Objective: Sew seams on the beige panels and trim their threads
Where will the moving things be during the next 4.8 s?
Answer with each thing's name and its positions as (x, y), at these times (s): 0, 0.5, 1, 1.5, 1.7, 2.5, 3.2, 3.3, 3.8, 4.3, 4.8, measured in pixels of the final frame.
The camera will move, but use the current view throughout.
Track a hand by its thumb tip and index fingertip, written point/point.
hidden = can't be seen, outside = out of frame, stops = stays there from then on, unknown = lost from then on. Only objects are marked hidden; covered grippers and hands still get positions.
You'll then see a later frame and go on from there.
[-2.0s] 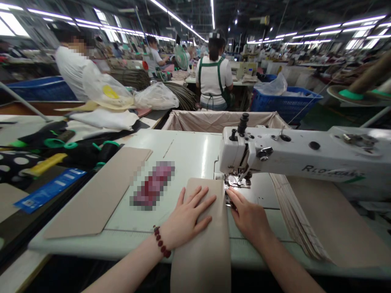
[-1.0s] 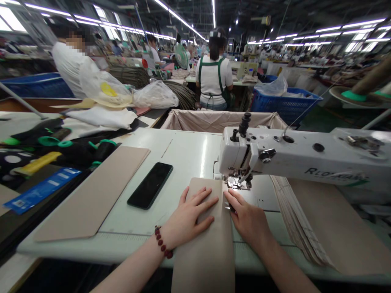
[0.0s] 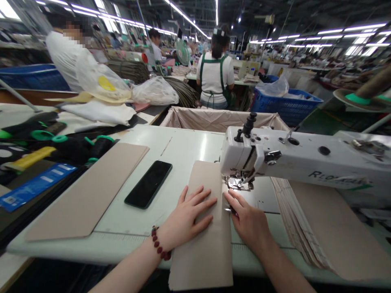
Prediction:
beige fabric panel: (203, 216) (207, 193) (209, 176) (207, 166) (207, 162) (208, 155) (210, 154) (210, 155) (187, 227) (199, 269) (199, 268)
small thread snips: (230, 211) (231, 210) (231, 211) (231, 210) (232, 211) (232, 211) (233, 210) (233, 209) (243, 225) outside (266, 277)
left hand: (210, 217)/(218, 201) (210, 217)/(219, 200) (213, 228)/(221, 205) (216, 223)/(223, 198) (218, 213)/(223, 191) (219, 204)/(222, 183) (219, 198)/(218, 177) (218, 196)/(218, 176) (203, 218)/(200, 192) (208, 265)/(221, 241) (208, 260)/(221, 240)
right hand: (238, 212)/(225, 192) (236, 211)/(225, 193) (237, 212)/(226, 193) (238, 212)/(226, 193) (238, 212)/(226, 193) (237, 212)/(226, 194) (236, 210)/(227, 194) (236, 210)/(227, 194) (244, 227)/(237, 217) outside (268, 287)/(265, 290)

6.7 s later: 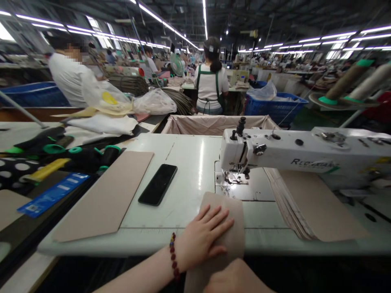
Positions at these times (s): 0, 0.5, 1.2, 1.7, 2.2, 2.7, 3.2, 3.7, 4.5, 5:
beige fabric panel: (219, 244) (213, 239) (211, 230) (211, 229) (210, 227) (210, 216) (209, 198) (209, 180) (207, 162) (208, 155)
left hand: (224, 246)/(233, 219) (218, 215)/(221, 193) (219, 211)/(225, 191) (218, 209)/(224, 190) (217, 205)/(223, 189) (215, 204)/(222, 190) (215, 204)/(222, 191) (215, 204)/(222, 192) (219, 201)/(224, 187) (219, 192)/(223, 178)
right hand: outside (236, 196)/(228, 182) (234, 195)/(230, 184) (230, 194)/(230, 183) (230, 194)/(230, 184) (229, 196)/(229, 185) (230, 196)/(229, 185) (230, 196)/(229, 185) (232, 196)/(229, 186) (235, 196)/(229, 186)

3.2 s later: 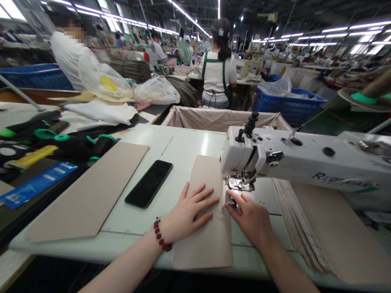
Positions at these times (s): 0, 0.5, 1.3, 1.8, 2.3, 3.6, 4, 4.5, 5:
beige fabric panel: (205, 206) (207, 184) (207, 163) (208, 155) (208, 154) (197, 200) (186, 262) (197, 272) (196, 287)
small thread snips: (235, 206) (236, 206) (234, 204) (235, 206) (236, 207) (227, 207) outside (263, 289) outside
left hand: (211, 214)/(221, 199) (211, 214)/(220, 200) (216, 211)/(224, 194) (217, 199)/(223, 183) (217, 200)/(223, 183) (211, 189)/(209, 177) (192, 260)/(200, 228) (202, 274)/(216, 247) outside/(240, 266)
right hand: (229, 205)/(229, 192) (229, 205)/(229, 192) (232, 205)/(229, 192) (235, 206)/(229, 193) (236, 206)/(230, 193) (231, 226)/(222, 211) outside outside (255, 292)/outside

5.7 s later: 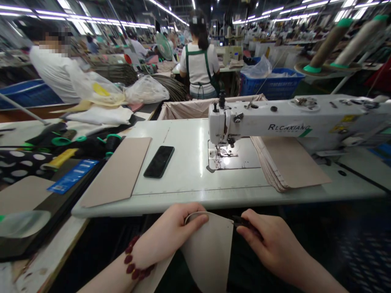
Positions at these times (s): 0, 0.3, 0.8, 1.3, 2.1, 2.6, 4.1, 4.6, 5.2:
beige fabric panel: (202, 248) (204, 251) (208, 249) (212, 245) (226, 245) (221, 237) (114, 169) (122, 162) (122, 162)
beige fabric panel: (293, 160) (293, 160) (293, 160) (293, 160) (293, 160) (293, 160) (293, 160) (292, 161) (224, 198)
small thread snips: (242, 223) (240, 228) (240, 228) (247, 229) (281, 194) (277, 191) hidden (299, 186) (251, 176)
left hand: (208, 214)/(206, 225) (211, 219)/(211, 229) (213, 219)/(213, 229) (218, 218)/(218, 228) (187, 228)/(185, 234) (175, 220)/(175, 218) (124, 194)/(121, 177) unknown
right hand: (240, 230)/(245, 232) (239, 235)/(246, 240) (240, 233)/(248, 241) (236, 224)/(237, 228) (268, 196)/(270, 205) (264, 195)/(263, 200) unknown

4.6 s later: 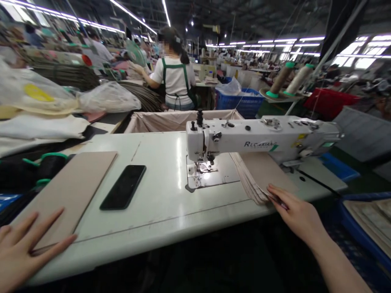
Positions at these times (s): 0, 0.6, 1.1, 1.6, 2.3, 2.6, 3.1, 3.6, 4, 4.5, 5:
beige fabric panel: (268, 175) (208, 225) (183, 231) (185, 223) (184, 222) (184, 223) (184, 221) (183, 208) (182, 195) (181, 178) (178, 167)
small thread snips: (277, 199) (233, 194) (203, 190) stops
right hand: (273, 200)/(268, 189) (189, 285)/(199, 286) (206, 190)/(195, 178) stops

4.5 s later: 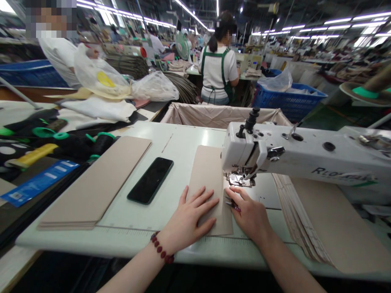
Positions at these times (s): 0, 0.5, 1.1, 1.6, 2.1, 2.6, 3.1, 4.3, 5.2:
beige fabric panel: (208, 185) (206, 171) (207, 158) (208, 152) (208, 151) (207, 151) (209, 152) (186, 285) (182, 286)
small thread snips: (233, 204) (233, 205) (233, 204) (234, 204) (234, 204) (234, 204) (233, 204) (255, 290) (245, 289)
left hand: (213, 219)/(221, 201) (214, 221)/(223, 201) (222, 203)/(223, 182) (221, 197)/(223, 180) (222, 198)/(222, 178) (222, 198)/(222, 177) (221, 198)/(223, 178) (215, 273)/(226, 245) (216, 270)/(227, 242)
right hand: (236, 205)/(226, 189) (237, 205)/(226, 189) (236, 204)/(227, 190) (235, 204)/(227, 190) (235, 204)/(227, 190) (234, 204)/(227, 190) (234, 203)/(228, 191) outside (233, 286)/(234, 292)

